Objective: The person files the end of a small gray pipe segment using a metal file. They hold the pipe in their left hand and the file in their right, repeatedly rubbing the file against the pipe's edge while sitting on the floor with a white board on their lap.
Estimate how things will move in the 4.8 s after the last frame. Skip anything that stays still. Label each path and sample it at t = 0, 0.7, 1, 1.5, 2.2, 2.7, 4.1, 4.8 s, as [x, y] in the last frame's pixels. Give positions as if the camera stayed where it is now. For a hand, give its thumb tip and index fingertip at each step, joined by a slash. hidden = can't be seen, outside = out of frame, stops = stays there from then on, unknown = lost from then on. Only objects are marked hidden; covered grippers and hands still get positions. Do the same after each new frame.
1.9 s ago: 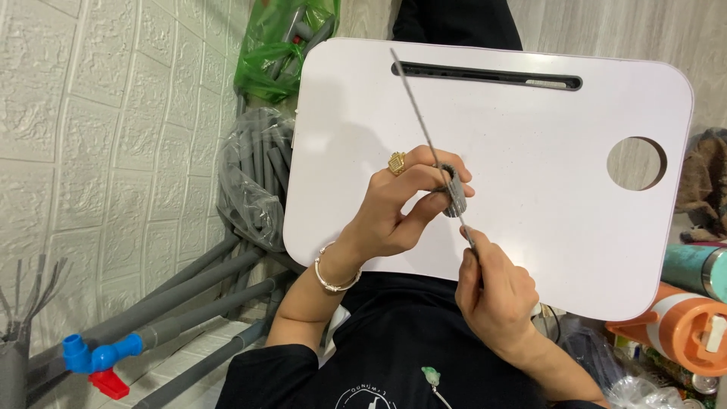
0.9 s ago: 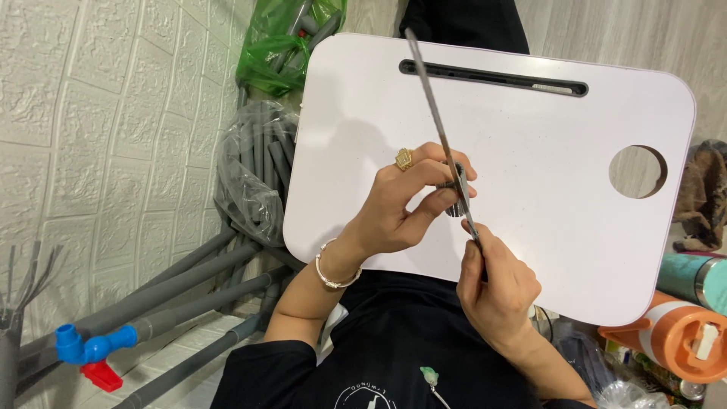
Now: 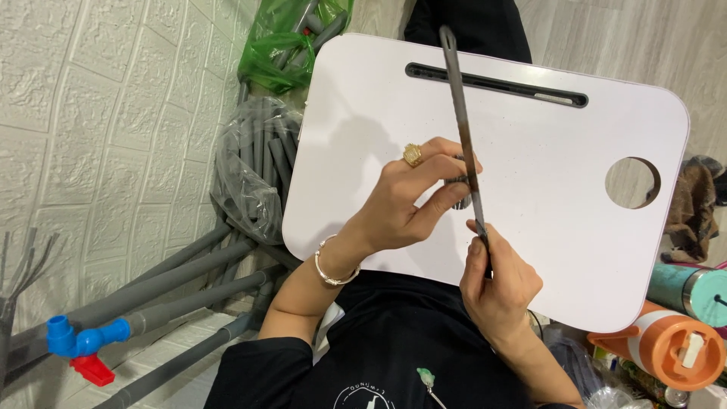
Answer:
long dark metal file blade: [468, 150] [462, 168] [456, 176] [466, 156] [468, 152] [480, 152] stops
small gray slotted pipe segment: [460, 189] [477, 204] [474, 204] [466, 203] [462, 196] [468, 194] [466, 186] [469, 184]
left hand: [469, 191]/[466, 188] [473, 222]/[465, 220] [471, 222]/[465, 223] [470, 218]/[464, 212] [467, 197]/[469, 195] [475, 197]/[474, 193] [473, 191]/[471, 182] [478, 192]/[471, 186]
right hand: [480, 238]/[477, 221] [485, 251]/[483, 233] [482, 255]/[480, 236] [483, 250]/[479, 233] [477, 241]/[474, 224] [483, 240]/[478, 225] [482, 240]/[476, 226] [484, 235]/[480, 220]

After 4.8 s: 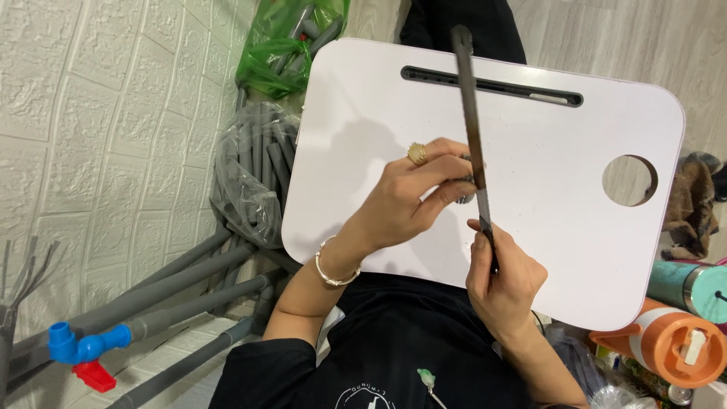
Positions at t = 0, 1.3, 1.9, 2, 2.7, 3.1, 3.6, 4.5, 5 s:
long dark metal file blade: [475, 148] [473, 167] [484, 162] [484, 155] [464, 162] [461, 169] [470, 171] [481, 161] [477, 170]
small gray slotted pipe segment: [465, 183] [464, 176] [471, 178] [471, 183] [474, 187] [474, 191] [470, 199] [473, 200] [466, 193]
left hand: [474, 191]/[467, 185] [472, 186]/[471, 178] [475, 187]/[472, 180] [479, 194]/[477, 184] [473, 203]/[471, 196] [469, 206]/[471, 197] [470, 210]/[473, 206] [476, 214]/[475, 208] [471, 203]/[474, 194]
right hand: [481, 234]/[477, 219] [481, 244]/[477, 231] [483, 242]/[477, 229] [485, 238]/[479, 224] [483, 241]/[480, 228] [481, 244]/[478, 231] [479, 249]/[476, 235] stops

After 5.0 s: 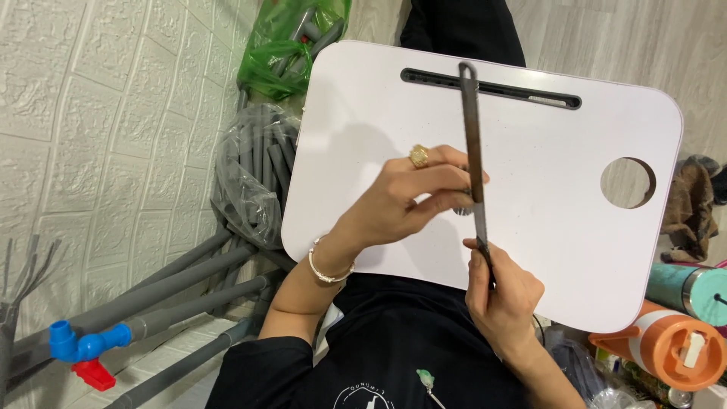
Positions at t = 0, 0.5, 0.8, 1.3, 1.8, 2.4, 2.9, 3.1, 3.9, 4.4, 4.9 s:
long dark metal file blade: [476, 173] [471, 175] [473, 175] [469, 173] [480, 159] [470, 173] [476, 157] [477, 159] [490, 160] [466, 178] [465, 175]
small gray slotted pipe segment: [465, 195] [459, 186] [462, 190] [460, 185] [470, 189] [459, 181] [465, 190] [466, 191] [472, 197] [457, 188] [459, 185]
left hand: [469, 205]/[472, 196] [467, 196]/[462, 189] [469, 201]/[466, 194] [466, 194]/[462, 190] [476, 203]/[474, 194] [466, 192]/[465, 184] [471, 202]/[472, 190] [471, 200]/[473, 191] [478, 209]/[478, 196] [462, 191]/[460, 185] [464, 189]/[467, 182]

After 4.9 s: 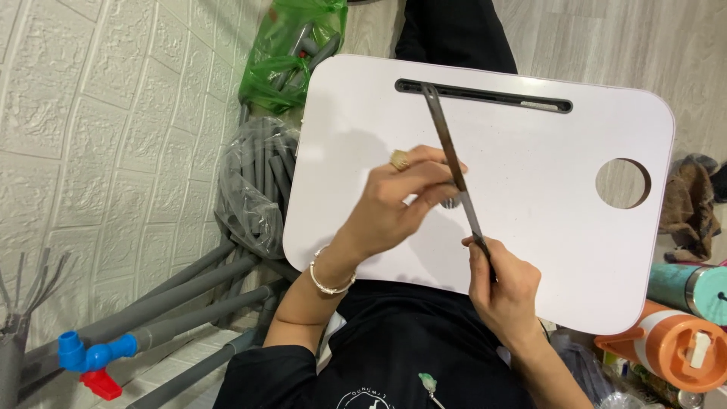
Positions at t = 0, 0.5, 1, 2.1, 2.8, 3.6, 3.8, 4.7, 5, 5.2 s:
small gray slotted pipe segment: [451, 191] [447, 185] [439, 176] [443, 176] [453, 193] [460, 200] [465, 204] [450, 199] [451, 199] [447, 194]
left hand: [456, 194]/[459, 187] [454, 188]/[457, 179] [442, 184]/[441, 178] [443, 180]/[444, 177] [452, 197]/[454, 192] [461, 202]/[461, 196] [464, 206]/[465, 199] [461, 214]/[444, 167] [458, 209]/[464, 169] [454, 205]/[454, 163]

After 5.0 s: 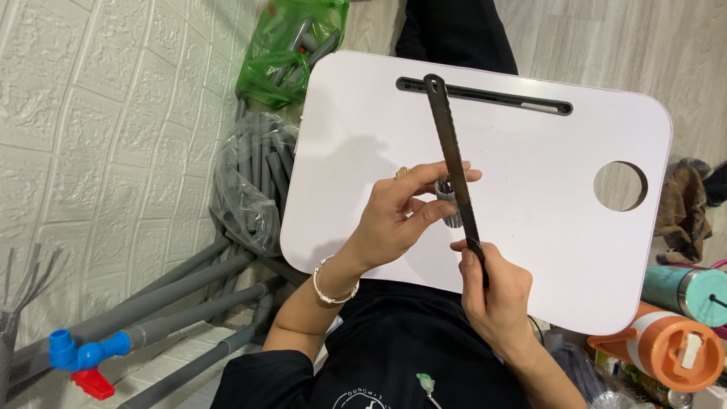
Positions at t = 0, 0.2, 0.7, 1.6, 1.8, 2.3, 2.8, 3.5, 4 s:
long dark metal file blade: [458, 180] [462, 177] [473, 170] [468, 164] [469, 163] [475, 159] [469, 157] [479, 144] [474, 149]
small gray slotted pipe segment: [450, 201] [446, 196] [442, 186] [447, 188] [448, 189] [454, 194] [450, 186] [452, 189] [447, 185]
left hand: [456, 211]/[464, 170] [452, 207]/[454, 164] [448, 203]/[446, 146] [453, 209]/[454, 163] [456, 211]/[455, 164] [460, 215]/[461, 170] [457, 211]/[460, 169] stops
right hand: [465, 254]/[456, 247] [466, 254]/[455, 247] [474, 251]/[467, 223] [477, 248]/[471, 220] [476, 246]/[470, 220] [479, 242]/[475, 218] [473, 243]/[466, 230] stops

